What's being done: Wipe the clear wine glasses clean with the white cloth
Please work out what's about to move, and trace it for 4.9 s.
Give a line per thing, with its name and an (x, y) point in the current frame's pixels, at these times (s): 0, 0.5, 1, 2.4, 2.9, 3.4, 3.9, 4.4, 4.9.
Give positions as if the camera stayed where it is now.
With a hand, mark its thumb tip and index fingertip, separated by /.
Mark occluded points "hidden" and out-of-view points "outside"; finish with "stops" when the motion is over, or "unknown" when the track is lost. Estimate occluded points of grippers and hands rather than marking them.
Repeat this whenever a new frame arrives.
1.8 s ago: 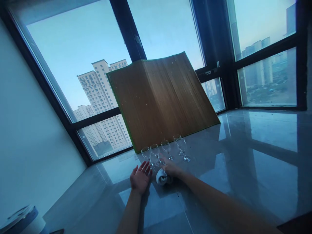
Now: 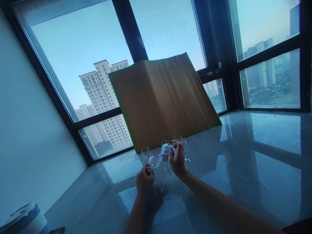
white cloth: (166, 151) (158, 157) (159, 159) (156, 166) (155, 164) (155, 163) (156, 167) (153, 170) (152, 166)
clear wine glass: (153, 163) (154, 165) (153, 165) (153, 170) (153, 167) (152, 168) (152, 169) (149, 171) (148, 168)
left hand: (153, 171)/(153, 168) (150, 173)/(153, 171) (149, 173)/(152, 170) (151, 174)/(153, 177) (151, 171)/(152, 176) (151, 173)/(153, 175) (148, 173)/(151, 175) (144, 172)/(149, 170) (147, 171)/(150, 168)
right hand: (172, 148)/(171, 142) (158, 161)/(160, 148) (163, 160)/(159, 147) (158, 164)/(154, 154) (158, 163)/(155, 155) (161, 160)/(156, 149) (160, 163)/(156, 154) (154, 179)/(149, 160) (153, 163)/(152, 156)

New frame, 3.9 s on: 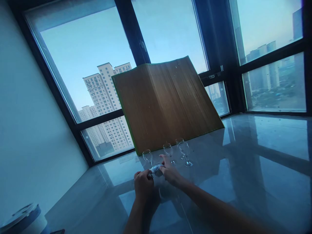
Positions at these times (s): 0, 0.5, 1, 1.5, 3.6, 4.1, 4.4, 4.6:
white cloth: (156, 170) (154, 173) (153, 169) (155, 166) (153, 181) (153, 187) stops
clear wine glass: (153, 172) (150, 174) (149, 171) (151, 169) (156, 173) (161, 166) hidden hidden
left hand: (149, 176)/(152, 178) (145, 175)/(150, 173) (148, 173)/(150, 171) (148, 173)/(150, 174) (161, 174)/(158, 176) (170, 167)/(168, 168) unknown
right hand: (161, 166)/(157, 156) (154, 182)/(150, 163) (154, 166)/(153, 159) (158, 161)/(157, 157) (157, 176)/(150, 157) (155, 181)/(148, 161) (155, 183)/(145, 166) (156, 184)/(145, 176)

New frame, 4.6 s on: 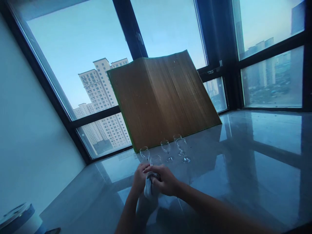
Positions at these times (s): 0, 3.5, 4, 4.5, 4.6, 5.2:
white cloth: (150, 185) (160, 174) (158, 175) (156, 176) (156, 176) (157, 163)
clear wine glass: (145, 154) (142, 160) (143, 160) (145, 161) (145, 161) (145, 167)
right hand: (153, 181)/(142, 174) (166, 169)/(162, 164) unknown

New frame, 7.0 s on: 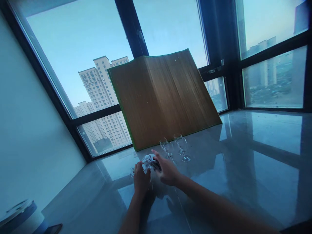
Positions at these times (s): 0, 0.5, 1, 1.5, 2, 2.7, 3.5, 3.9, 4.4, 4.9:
white cloth: (152, 162) (151, 163) (152, 163) (153, 168) (153, 165) (152, 163) (155, 159) (154, 164) (156, 160) (204, 138)
clear wine glass: (145, 166) (146, 166) (146, 166) (148, 169) (148, 167) (148, 166) (147, 165) (129, 162) (132, 162) (142, 164)
left hand: (146, 169)/(145, 164) (147, 169)/(145, 164) (150, 171)/(150, 167) (154, 173)/(153, 169) (157, 170)/(152, 169) (155, 167)/(151, 168) (155, 169)/(150, 166) (133, 161)/(136, 161) (138, 162)/(140, 162) (150, 164)/(148, 167)
right hand: (157, 171)/(151, 151) (155, 174)/(151, 153) (154, 174)/(151, 154) (152, 177)/(150, 155) (154, 170)/(151, 153) (153, 166)/(149, 154) (158, 154)/(158, 150) (156, 162)/(153, 156) (160, 160)/(159, 151) (206, 135)/(206, 125)

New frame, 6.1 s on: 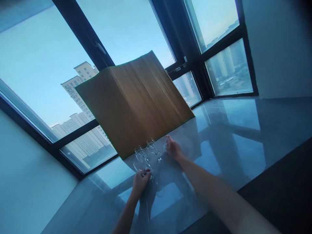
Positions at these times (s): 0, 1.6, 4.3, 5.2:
clear wine glass: (140, 167) (140, 178) (142, 173) (143, 171)
left hand: (150, 172)/(150, 171) (139, 176)/(137, 181) (148, 187)/(147, 195) (148, 183)/(149, 181)
right hand: (169, 143)/(166, 136) (166, 152)/(163, 142) (164, 150)/(164, 140) (164, 150)/(164, 141)

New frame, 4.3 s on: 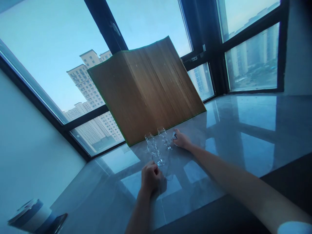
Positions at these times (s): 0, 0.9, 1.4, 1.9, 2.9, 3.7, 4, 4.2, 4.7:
clear wine glass: (155, 156) (155, 155) (155, 154) (154, 152) (123, 155) stops
left hand: (158, 171)/(157, 177) (158, 167)/(160, 166) (157, 164)/(156, 163) (160, 158)/(155, 152) (129, 160)/(127, 157) (122, 164)/(118, 164) (128, 159)/(127, 159) (137, 159)/(138, 157) (159, 165)/(158, 153)

